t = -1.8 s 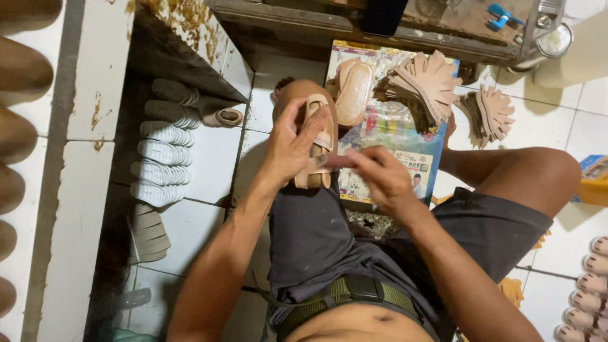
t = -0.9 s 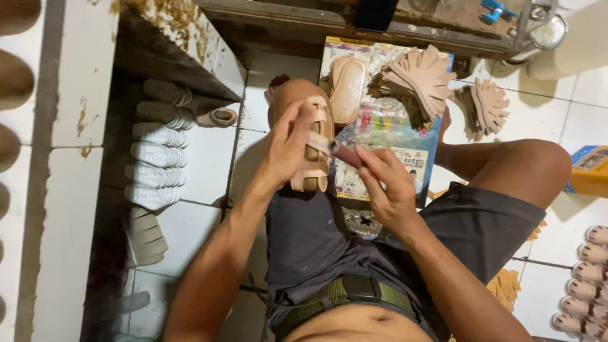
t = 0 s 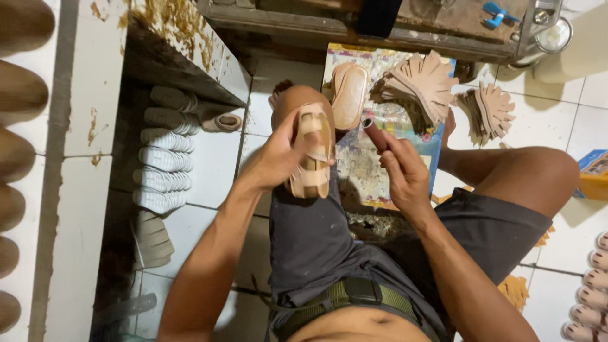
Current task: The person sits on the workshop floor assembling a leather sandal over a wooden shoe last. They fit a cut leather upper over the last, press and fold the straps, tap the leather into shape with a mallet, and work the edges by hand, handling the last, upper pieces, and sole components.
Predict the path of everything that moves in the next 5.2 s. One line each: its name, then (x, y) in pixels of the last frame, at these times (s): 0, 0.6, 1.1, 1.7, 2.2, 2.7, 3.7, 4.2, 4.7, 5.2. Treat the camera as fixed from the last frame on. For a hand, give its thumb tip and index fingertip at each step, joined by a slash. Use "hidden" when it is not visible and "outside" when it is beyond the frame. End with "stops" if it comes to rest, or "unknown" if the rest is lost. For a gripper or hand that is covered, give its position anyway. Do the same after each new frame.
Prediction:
beige strapped sandal on last: (312, 150) (313, 160) (315, 160) (320, 121) (327, 119) (312, 119) (324, 136) (332, 136) (336, 137) (324, 148)
maroon tubular mallet: (377, 139) (351, 142) (346, 143) (359, 125) (330, 135) (362, 128) (358, 132) (357, 135) (368, 109) (391, 141)
left hand: (319, 133)/(319, 112) (333, 169)/(332, 135) (338, 170)/(340, 132) (326, 152)/(332, 108) (333, 161)/(341, 109) (339, 153)/(334, 97) (337, 154)/(340, 108) (340, 161)/(347, 108) (422, 222)/(434, 161) (315, 119)/(330, 113)
right hand: (379, 153)/(377, 132) (360, 153)/(355, 133) (358, 156)/(354, 134) (365, 137)/(362, 114) (354, 145)/(351, 124) (366, 138)/(365, 114) (370, 141)/(367, 118) (362, 153)/(361, 131) (339, 162)/(325, 144) (412, 142)/(389, 127)

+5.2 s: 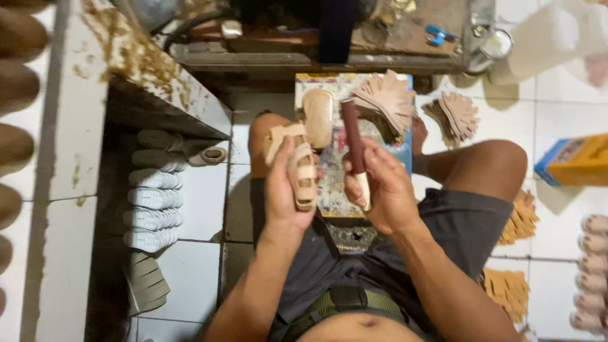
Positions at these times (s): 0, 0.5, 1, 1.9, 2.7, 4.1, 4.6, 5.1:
beige strapped sandal on last: (297, 166) (300, 168) (300, 171) (304, 173) (292, 164) (293, 174) (291, 181) (295, 181)
maroon tubular mallet: (355, 152) (320, 194) (338, 185) (333, 196) (317, 189) (326, 177) (295, 170) (328, 159)
left hand: (285, 140)/(299, 134) (287, 145)/(304, 152) (285, 147)/(298, 149) (291, 146)/(305, 147) (289, 145)/(265, 125) (287, 155)/(274, 131) (291, 162)/(272, 132) (289, 165)/(277, 140)
right hand: (373, 151)/(353, 140) (333, 204)/(330, 185) (350, 205)/(351, 179) (347, 201)/(343, 186) (330, 190)/(319, 171) (334, 185)/(326, 168) (321, 181)/(314, 163) (334, 164)/(325, 147)

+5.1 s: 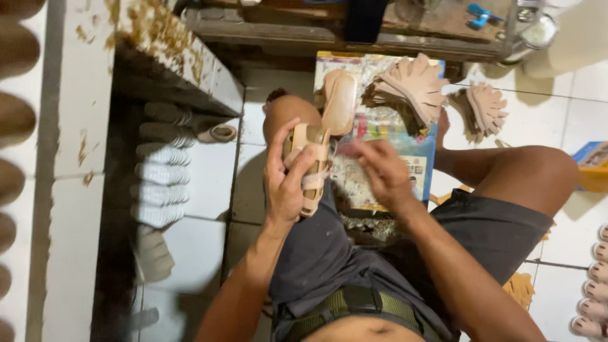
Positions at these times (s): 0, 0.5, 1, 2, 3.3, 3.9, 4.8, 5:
beige strapped sandal on last: (309, 168) (309, 171) (219, 149) (200, 150) (208, 155) stops
maroon tubular mallet: (350, 149) (367, 155) (403, 138) (396, 146) (381, 137) (379, 141) (392, 142) (392, 142)
honey-brown wooden shoe last: hidden hidden hidden hidden outside outside (364, 172) (375, 180)
dark brown wooden shoe last: hidden hidden hidden hidden outside outside (339, 165) (349, 170)
left hand: (307, 154)/(295, 125) (311, 155)/(299, 122) (225, 158)/(210, 138) (223, 144)/(221, 130) outside outside (356, 190)/(349, 178) (358, 187)/(355, 176)
right hand: (355, 155)/(348, 136) (377, 162)/(375, 143) (410, 147)/(405, 143) (402, 154)/(404, 146) (366, 117)/(389, 95) (377, 113)/(396, 95) (386, 163)/(362, 155) (388, 159)/(374, 159)

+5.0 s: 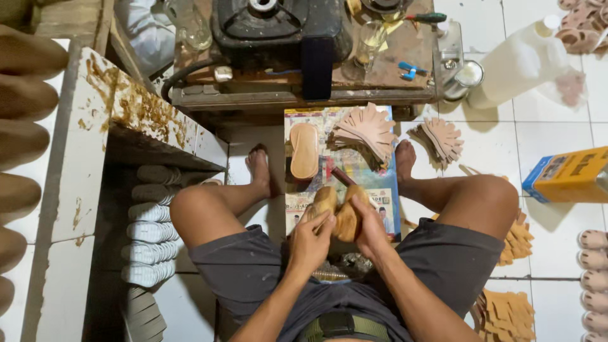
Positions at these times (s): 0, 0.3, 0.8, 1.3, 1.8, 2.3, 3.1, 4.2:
honey-brown wooden shoe last: (350, 214) (363, 205) (352, 211) (363, 207) (336, 175) (360, 189) (331, 172) (367, 136)
tan insole: (304, 150) (304, 150) (305, 151) (308, 150) (319, 150) (344, 150) (312, 154) hidden
fan-shaped beige leather upper: (368, 129) (368, 129) (368, 129) (368, 129) (368, 129) (368, 129) (368, 129) (433, 106)
left hand: (332, 222)/(329, 212) (328, 220)/(332, 209) (298, 146)/(294, 130) (298, 155)/(303, 144) (357, 207)/(313, 163) (377, 227)/(330, 150) (347, 195)/(309, 145) (380, 139)/(355, 114)
right hand: (356, 194)/(345, 195) (370, 187)/(354, 189) (355, 212)/(350, 191) (371, 207)/(359, 196) (343, 207)/(356, 170) (361, 218)/(389, 194) (357, 213)/(365, 178) (438, 116)/(443, 101)

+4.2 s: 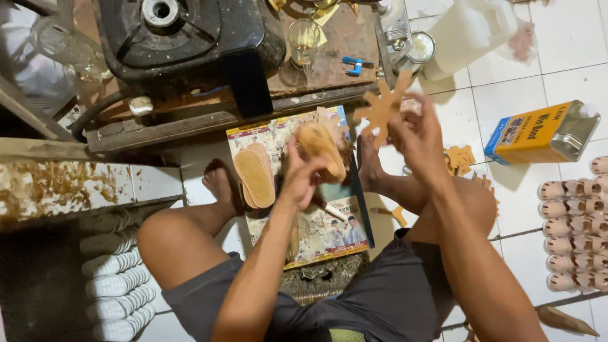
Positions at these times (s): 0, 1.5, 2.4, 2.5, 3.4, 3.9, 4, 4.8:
honey-brown wooden shoe last: (321, 150) (331, 298) outside outside outside outside stops
fan-shaped beige leather upper: (385, 106) (323, 280) (328, 337) outside outside outside stops
left hand: (333, 160)/(305, 125) (349, 318)/(310, 233) outside/(336, 311) outside/(330, 320) outside outside outside outside/(318, 340)
right hand: (391, 121)/(394, 101) (339, 286)/(341, 268) outside/(330, 306) outside/(329, 319) outside outside stops

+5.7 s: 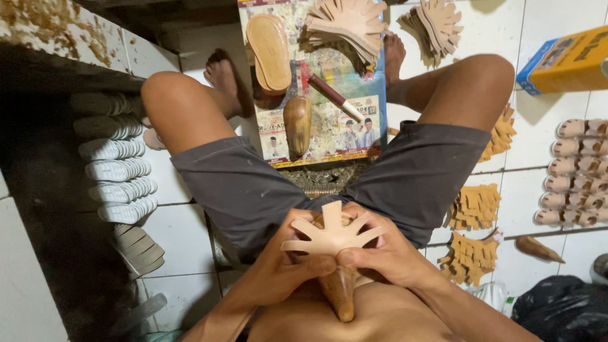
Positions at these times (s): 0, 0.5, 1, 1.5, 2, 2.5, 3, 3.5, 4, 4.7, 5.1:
honey-brown wooden shoe last: (337, 277) (328, 280) (317, 283) (316, 283) (304, 292) (320, 297) (343, 282) (367, 276) (347, 258) (328, 237) (361, 275)
tan insole: hidden (315, 221) (300, 225) (302, 224) (290, 237) hidden hidden hidden hidden hidden (331, 264)
fan-shaped beige leather upper: (331, 237) (305, 242) (296, 246) (293, 246) (283, 258) (301, 266) (343, 235) (393, 240) (354, 213) (327, 195) (378, 236)
left hand: (329, 264)/(321, 226) (306, 268)/(295, 224) (293, 270)/(278, 217) (291, 267)/(277, 218) (270, 279)/(266, 233) (304, 299)/(302, 244) (338, 267)/(339, 216) (350, 248)/(352, 241) (319, 225)/(333, 209) (303, 210)/(315, 189) (338, 240)/(344, 241)
right hand: (343, 257)/(332, 220) (341, 256)/(336, 246) (347, 246)/(340, 250) (341, 245)/(332, 250) (331, 256)/(325, 254) (335, 268)/(294, 187) (347, 256)/(333, 229) (407, 255)/(379, 218) (372, 227)/(349, 194) (340, 214)/(326, 180) (403, 243)/(366, 216)

